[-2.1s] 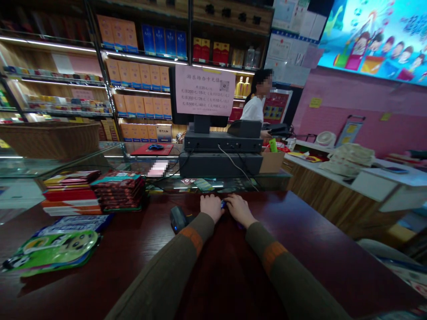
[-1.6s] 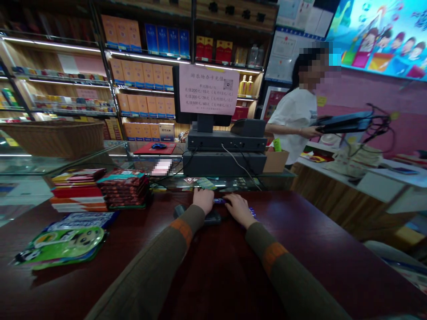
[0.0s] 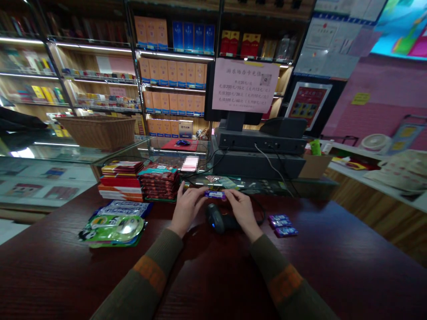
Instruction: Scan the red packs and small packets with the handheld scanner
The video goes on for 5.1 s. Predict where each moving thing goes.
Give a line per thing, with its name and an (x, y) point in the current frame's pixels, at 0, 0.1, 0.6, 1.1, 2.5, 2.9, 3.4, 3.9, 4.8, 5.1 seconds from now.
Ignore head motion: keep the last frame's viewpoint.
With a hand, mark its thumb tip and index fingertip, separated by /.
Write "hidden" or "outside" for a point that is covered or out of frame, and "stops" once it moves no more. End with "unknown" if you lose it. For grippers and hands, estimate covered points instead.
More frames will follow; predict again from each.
small purple candy packet: (215, 194) (215, 194) (214, 195) (213, 194) (210, 196) (212, 197) (210, 195) (208, 193) (202, 189) (198, 193)
left hand: (206, 198)/(208, 189) (206, 199)/(208, 190) (204, 200)/(207, 192) (203, 199)/(206, 194) (203, 200)/(203, 196) (206, 202)/(207, 195) (203, 200)/(201, 191) (203, 196)/(197, 191) (200, 195)/(201, 182) (196, 195)/(194, 183)
right hand: (225, 191)/(221, 192) (225, 191)/(221, 192) (226, 191)/(221, 191) (222, 195)/(219, 191) (221, 198)/(220, 194) (221, 198)/(221, 194) (220, 198)/(222, 193) (219, 200)/(217, 196) (218, 203)/(215, 200) (227, 226)/(222, 206)

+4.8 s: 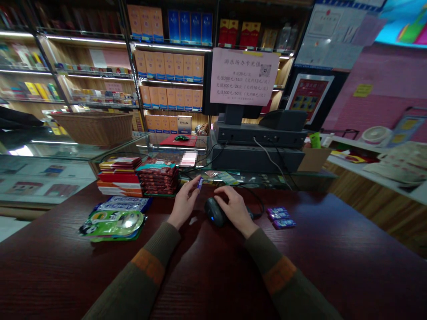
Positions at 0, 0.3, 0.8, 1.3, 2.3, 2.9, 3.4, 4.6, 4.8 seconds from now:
small purple candy packet: (200, 183) (197, 188) (195, 187) (197, 188) (197, 188) (198, 187) (187, 191) (168, 204) (169, 203)
black handheld barcode scanner: (220, 213) (222, 213) (223, 208) (222, 208) (222, 213) (221, 215) (245, 218) stops
left hand: (199, 189)/(199, 177) (194, 190)/(192, 178) (190, 190)/(189, 178) (194, 190)/(197, 178) (193, 190)/(195, 176) (194, 190)/(196, 176) (186, 195)/(187, 180) (160, 207)/(168, 196) (160, 211)/(168, 205)
right hand: (216, 197)/(214, 194) (225, 219)/(221, 200) (231, 217)/(225, 203) (229, 217)/(224, 204) (229, 222)/(224, 209) (226, 208)/(223, 197) (199, 198)/(192, 191) (171, 218)/(168, 210) (168, 218)/(167, 209)

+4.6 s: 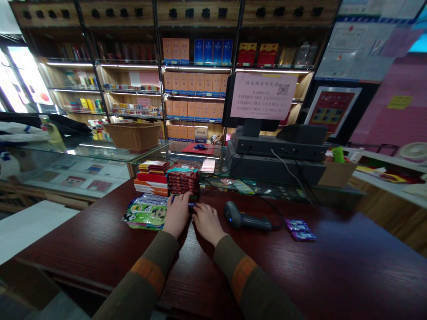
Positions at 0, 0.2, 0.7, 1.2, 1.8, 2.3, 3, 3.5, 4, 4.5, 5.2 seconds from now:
left hand: (185, 205)/(192, 196) (185, 209)/(191, 204) (184, 211)/(188, 205) (186, 210)/(190, 202) (189, 205)/(196, 197) (199, 201)/(207, 193) (237, 192)/(240, 190) (258, 195)/(258, 194) (283, 210)/(281, 208) (291, 214)/(288, 215) (292, 212)/(288, 214)
right hand: (194, 216)/(191, 209) (192, 216)/(190, 208) (191, 217)/(188, 207) (194, 215)/(191, 205) (205, 204)/(201, 197) (230, 200)/(226, 193) (276, 204)/(271, 197) (297, 210)/(290, 205) (307, 218)/(296, 213) (311, 220)/(303, 221) (306, 213)/(302, 212)

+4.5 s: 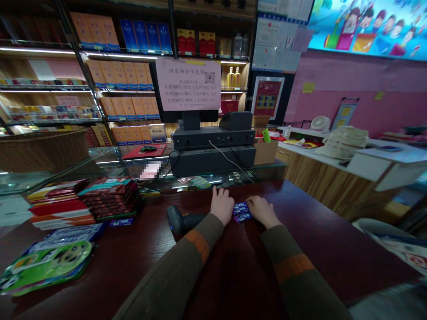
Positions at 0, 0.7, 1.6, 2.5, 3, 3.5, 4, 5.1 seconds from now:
small purple candy packet: (241, 206) (239, 201) (205, 186) (170, 195) (165, 196) (166, 198) (162, 199) (156, 199)
black handheld barcode scanner: (185, 221) (185, 221) (185, 221) (185, 221) (185, 221) (185, 221) (185, 221) (177, 218)
left hand: (231, 202)/(230, 203) (231, 200)/(230, 202) (202, 194)/(201, 188) (162, 202)/(164, 191) (155, 202)/(156, 196) (157, 204)/(160, 201) (152, 204)/(154, 201) (146, 204)/(147, 200)
right hand: (249, 201)/(245, 203) (244, 197)/(242, 195) (208, 182)/(211, 180) (181, 191)/(183, 189) (175, 196)/(175, 191) (174, 195)/(176, 194) (174, 197)/(177, 193) (187, 227)/(184, 213)

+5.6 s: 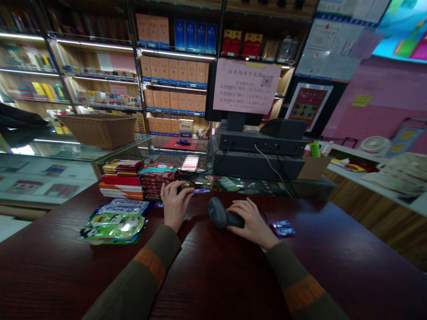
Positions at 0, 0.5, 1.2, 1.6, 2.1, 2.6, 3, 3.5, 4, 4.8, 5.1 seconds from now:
small purple candy packet: (201, 191) (201, 191) (205, 192) (203, 194) (181, 201) (168, 213) (166, 214) (165, 212) (165, 212) (162, 212) (161, 212)
black handheld barcode scanner: (225, 216) (227, 218) (232, 221) stops
left hand: (191, 193)/(193, 190) (191, 193)/(193, 190) (195, 195)/(197, 192) (192, 197)/(195, 194) (169, 206)/(172, 202) (153, 214)/(159, 215) (151, 216)/(158, 215) (151, 216)/(160, 215) (152, 216)/(161, 214) (180, 207)/(185, 201) (203, 202)/(204, 196)
right hand: (229, 228)/(227, 213) (232, 229)/(229, 215) (224, 199)/(221, 191) (212, 198)/(210, 195) (190, 204)/(188, 205) (175, 217)/(175, 217) (173, 218)/(171, 218) (172, 217)/(168, 216) (174, 217)/(170, 214) (201, 204)/(196, 201) (226, 203)/(220, 200)

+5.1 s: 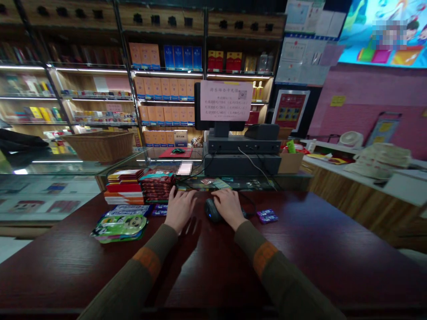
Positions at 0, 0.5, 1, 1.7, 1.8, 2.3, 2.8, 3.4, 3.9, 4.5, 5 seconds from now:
small purple candy packet: (266, 213) (266, 213) (266, 213) (269, 212) (270, 212) (270, 211) (270, 204) (252, 196) (233, 191) (209, 190) (201, 190)
left hand: (196, 198)/(197, 193) (228, 197)/(228, 193) (259, 207)/(257, 202) (269, 219)/(263, 211) (268, 218)/(263, 211) (268, 217)/(264, 207) (262, 207)/(264, 200) (243, 194)/(246, 193) (224, 193)/(228, 189) (200, 193)/(203, 190) (193, 193)/(195, 190)
right hand: (216, 197)/(211, 196) (250, 199)/(245, 197) (271, 206)/(264, 203) (274, 211)/(269, 207) (274, 211)/(268, 207) (273, 209)/(271, 203) (277, 202)/(278, 199) (260, 197)/(261, 196) (241, 191)/(241, 190) (218, 190)/(217, 188) (210, 190)/(207, 188)

